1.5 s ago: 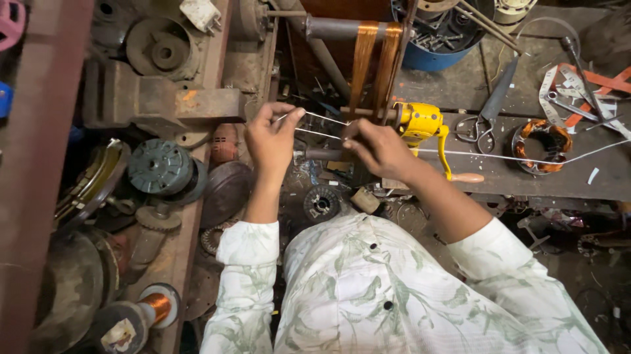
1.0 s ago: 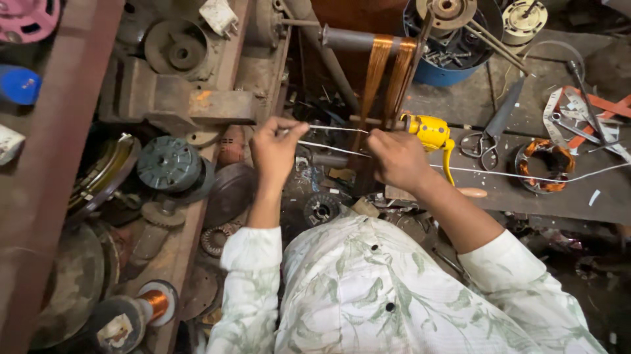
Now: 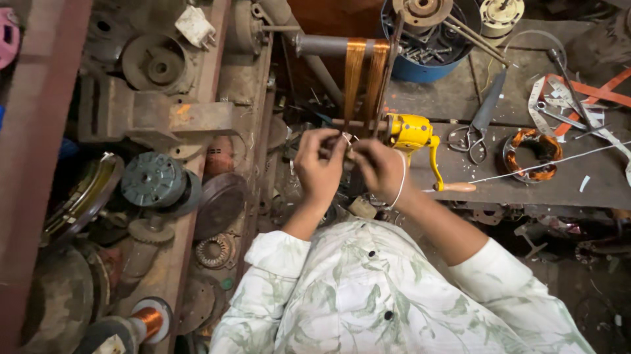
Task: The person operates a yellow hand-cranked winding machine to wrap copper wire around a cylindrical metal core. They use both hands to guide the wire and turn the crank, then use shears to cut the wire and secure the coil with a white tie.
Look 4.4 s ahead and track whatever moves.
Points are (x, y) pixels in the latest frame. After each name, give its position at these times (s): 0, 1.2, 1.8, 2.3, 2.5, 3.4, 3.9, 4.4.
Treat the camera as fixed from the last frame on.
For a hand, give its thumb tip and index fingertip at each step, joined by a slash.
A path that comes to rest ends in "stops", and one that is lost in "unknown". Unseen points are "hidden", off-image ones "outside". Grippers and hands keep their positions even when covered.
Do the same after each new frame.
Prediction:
long white string: (471, 182) (477, 180) (462, 204) (422, 180) (417, 181) (424, 184) stops
large metal shears: (482, 116) (482, 116) (482, 116) (480, 118) (474, 122) (375, 196) (368, 196) (342, 164)
left hand: (342, 138)/(334, 134) (327, 113)/(325, 116) (319, 131)/(322, 129) (332, 135)/(328, 128) (328, 139)/(323, 138) (320, 136)/(326, 136) (319, 137)/(324, 137) (317, 141)/(321, 138)
right hand: (355, 157)/(353, 146) (379, 160)/(370, 133) (405, 223)/(398, 203) (459, 146)/(487, 139) (458, 143)/(489, 130) (394, 234)/(373, 221) (393, 225)/(370, 220) (351, 187)/(342, 180)

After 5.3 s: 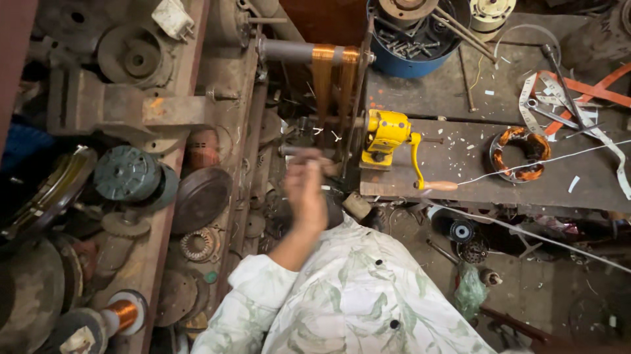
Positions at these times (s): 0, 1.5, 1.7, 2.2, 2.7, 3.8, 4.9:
long white string: (468, 181) (509, 167) stops
winding frame with copper coils: (333, 106) (334, 107) (331, 117) (337, 102) (351, 107) (345, 102) (349, 96)
yellow crank with wooden handle: (421, 181) (421, 181) (421, 181) (421, 181) (421, 181) (421, 181) (427, 151)
left hand: (316, 168)/(315, 159) (335, 126)/(315, 98) (321, 138)/(309, 118) (308, 130)/(301, 108) (319, 145)/(314, 127) (321, 148)/(310, 133) (294, 213)/(301, 214)
right hand: (554, 236)/(591, 229) (419, 24)/(373, 36) (352, 37)/(312, 66) (373, 11)/(339, 33) (328, 172)/(362, 141) (325, 162)/(358, 137) (425, 163)/(415, 130)

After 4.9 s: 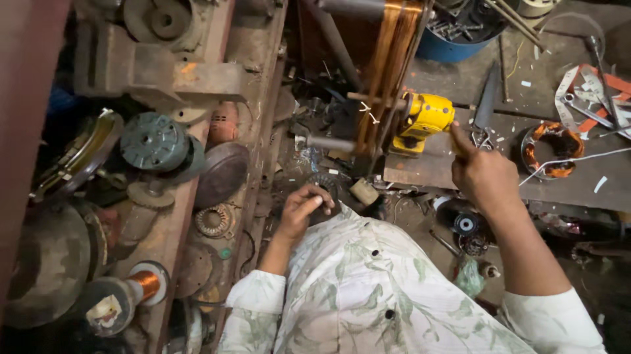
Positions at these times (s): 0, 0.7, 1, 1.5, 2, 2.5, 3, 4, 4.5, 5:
winding frame with copper coils: (385, 84) (392, 95) (393, 94) (390, 120) (385, 97) (371, 91) (379, 103) (374, 105) (378, 86) (377, 109)
yellow crank with wooden handle: (461, 148) (477, 139) (494, 120) (478, 103) (462, 127) (458, 154) (475, 111) (480, 105) (452, 158) (475, 105)
left hand: (318, 200)/(325, 201) (330, 209)/(336, 210) (329, 204)/(335, 206) (328, 208)/(334, 210) (320, 219)/(326, 221) (318, 213)/(323, 214) (320, 211)/(326, 212) (322, 216)/(328, 217) (321, 217)/(327, 218) (323, 212)/(330, 213)
right hand: (458, 160)/(452, 125) (479, 157)/(460, 130) (504, 90)/(504, 98) (501, 69)/(497, 84) (458, 122)/(458, 123) (468, 144)/(473, 157) (499, 75)/(500, 88) (511, 72)/(510, 79) (464, 147)/(465, 152) (497, 71)/(497, 80)

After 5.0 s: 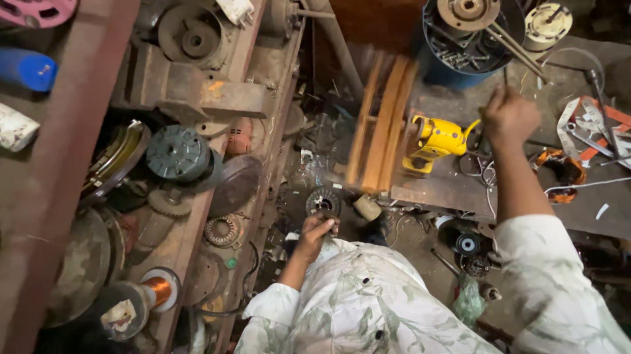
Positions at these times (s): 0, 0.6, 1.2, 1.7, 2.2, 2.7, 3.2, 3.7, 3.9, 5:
yellow crank with wooden handle: (477, 123) (492, 160) (456, 159) (488, 123) (468, 173) (467, 133) (494, 151) (454, 156) (464, 172) (492, 132)
right hand: (498, 92)/(498, 100) (524, 132)/(511, 149) (462, 156)/(464, 166) (513, 97)/(510, 103) (487, 155)/(488, 165) (469, 121)/(474, 116) (534, 121)/(520, 140) (458, 149)/(460, 153) (480, 164)/(477, 175) (526, 107)/(518, 116)

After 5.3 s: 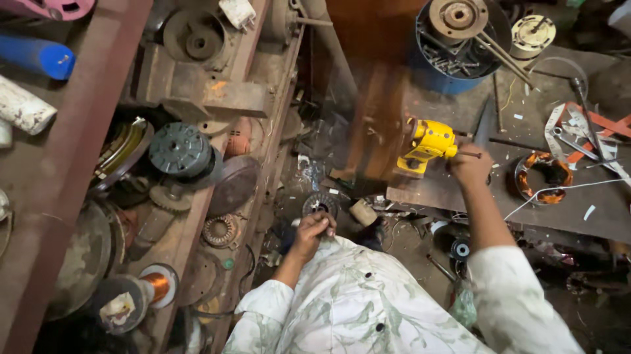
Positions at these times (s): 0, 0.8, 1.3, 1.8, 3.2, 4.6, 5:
yellow crank with wooden handle: (456, 152) (457, 152) (488, 155) (442, 178) (481, 133) (467, 190) (474, 128)
right hand: (453, 152)/(457, 157) (457, 137)/(465, 146) (521, 128)/(516, 143) (448, 173)/(451, 180) (503, 108)/(505, 120) (484, 172)/(488, 180) (494, 103)/(498, 117)

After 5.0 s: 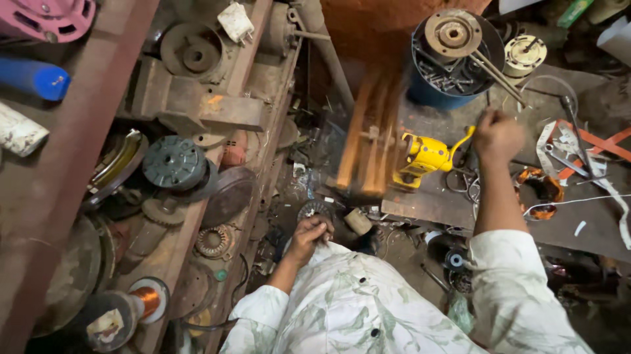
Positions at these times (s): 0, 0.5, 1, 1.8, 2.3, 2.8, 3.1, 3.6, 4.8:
long white string: (544, 205) (544, 205) (544, 205) (544, 205) (544, 205) (544, 205) (544, 205) (544, 205) (557, 194)
winding frame with copper coils: (371, 133) (369, 132) (367, 116) (359, 154) (364, 147) (380, 142) (376, 137) (379, 117) (387, 113)
yellow crank with wooden handle: (467, 135) (446, 202) (474, 135) (446, 169) (446, 167) (449, 173) stops
left hand: (323, 224)/(330, 230) (321, 224)/(329, 228) (319, 226)/(326, 231) (330, 205)/(336, 210) (333, 204)/(339, 208) (343, 220)/(348, 222) (318, 204)/(322, 190) (354, 164)/(351, 142) (349, 119)/(375, 137)
right hand: (486, 111)/(491, 125) (455, 187)/(456, 199) (502, 112)/(498, 125) (453, 151)/(457, 160) (446, 175)/(453, 171) (370, 200)/(374, 189) (350, 215)/(346, 206) (413, 218)/(412, 211) (382, 141)/(390, 138)

